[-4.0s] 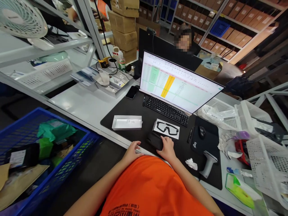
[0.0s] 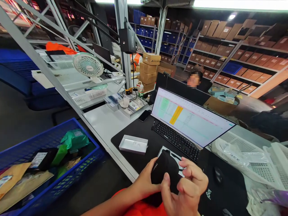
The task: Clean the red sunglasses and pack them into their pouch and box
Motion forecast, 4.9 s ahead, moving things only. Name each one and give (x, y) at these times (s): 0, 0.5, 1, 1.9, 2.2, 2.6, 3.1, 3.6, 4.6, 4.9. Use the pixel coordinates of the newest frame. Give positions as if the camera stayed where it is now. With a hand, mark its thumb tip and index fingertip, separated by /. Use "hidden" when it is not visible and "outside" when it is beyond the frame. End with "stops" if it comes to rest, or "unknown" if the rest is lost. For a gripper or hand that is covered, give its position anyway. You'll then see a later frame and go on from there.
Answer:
black zippered sunglasses case: (165, 171) (165, 170) (163, 176) (168, 167) (187, 166) (188, 171) (178, 171) (197, 185) (193, 197) (192, 196)
white inner box tray: (134, 145) (134, 145) (134, 145) (134, 145) (134, 144) (133, 154) (155, 179) (156, 179) stops
left hand: (164, 187)/(159, 158) (165, 186)/(159, 159) (163, 187)/(158, 157) (170, 172)/(163, 159) (139, 158)/(144, 147) (124, 159)/(126, 162) (143, 181)/(142, 186) unknown
right hand: (173, 171)/(177, 190) (162, 178)/(161, 174) (178, 157)/(181, 164) (166, 185)/(181, 169) (197, 175)/(199, 169) (201, 179)/(202, 174) (194, 174)/(194, 171) (217, 194)/(215, 195) (215, 203)/(213, 201) (212, 199)/(210, 197)

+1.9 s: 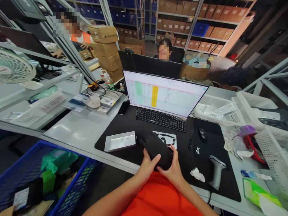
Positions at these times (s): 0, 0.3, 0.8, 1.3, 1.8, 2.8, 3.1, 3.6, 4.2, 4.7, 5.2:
black zippered sunglasses case: (158, 150) (174, 141) (176, 145) (168, 149) (185, 153) (184, 163) (183, 163) (163, 161) (151, 161) stops
white inner box tray: (120, 142) (120, 141) (124, 150) (149, 163) (151, 161) (154, 159) (154, 160) (146, 160) (151, 152) (150, 163) (150, 163)
left hand: (159, 155)/(152, 144) (129, 153)/(130, 141) (115, 160)/(118, 161) (139, 170)/(140, 174) unknown
right hand: (159, 166)/(170, 146) (183, 146)/(185, 139) (187, 148)/(188, 142) (180, 147)/(181, 143) (201, 154)/(200, 154) (201, 161)/(199, 158) (198, 160)/(197, 157) (171, 155)/(175, 153) (160, 173)/(160, 150) (165, 158)/(161, 149) (163, 156)/(160, 152)

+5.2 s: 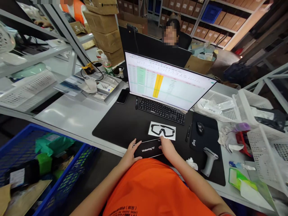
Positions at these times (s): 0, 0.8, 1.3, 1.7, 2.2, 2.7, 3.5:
black zippered sunglasses case: (148, 149) (148, 150) (145, 150) (141, 151) (162, 146) (163, 149) (160, 150)
white inner box tray: (148, 151) (147, 152) (144, 151) (139, 154) (161, 148) (160, 150) (159, 152)
white box sleeve with sunglasses picture: (162, 130) (162, 130) (162, 130) (161, 130) (147, 119) (138, 137) (138, 142)
left hand: (140, 156)/(141, 141) (139, 152)/(133, 141) (138, 144)/(132, 137) (162, 137)/(169, 122) (143, 127)/(144, 110) (134, 145)/(145, 130) (134, 151)/(143, 132)
right hand: (161, 146)/(158, 141) (162, 143)/(163, 144) (154, 158)/(152, 149) (150, 154)/(148, 148) (163, 158)/(166, 151) (163, 160)/(167, 156) (165, 156)/(168, 152)

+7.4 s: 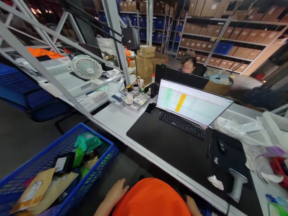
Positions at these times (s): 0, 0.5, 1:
left hand: (128, 185)/(127, 182) (130, 195)/(132, 200) (147, 175)/(144, 173)
right hand: (178, 198)/(178, 199) (189, 173)/(185, 169) (213, 180)/(209, 177)

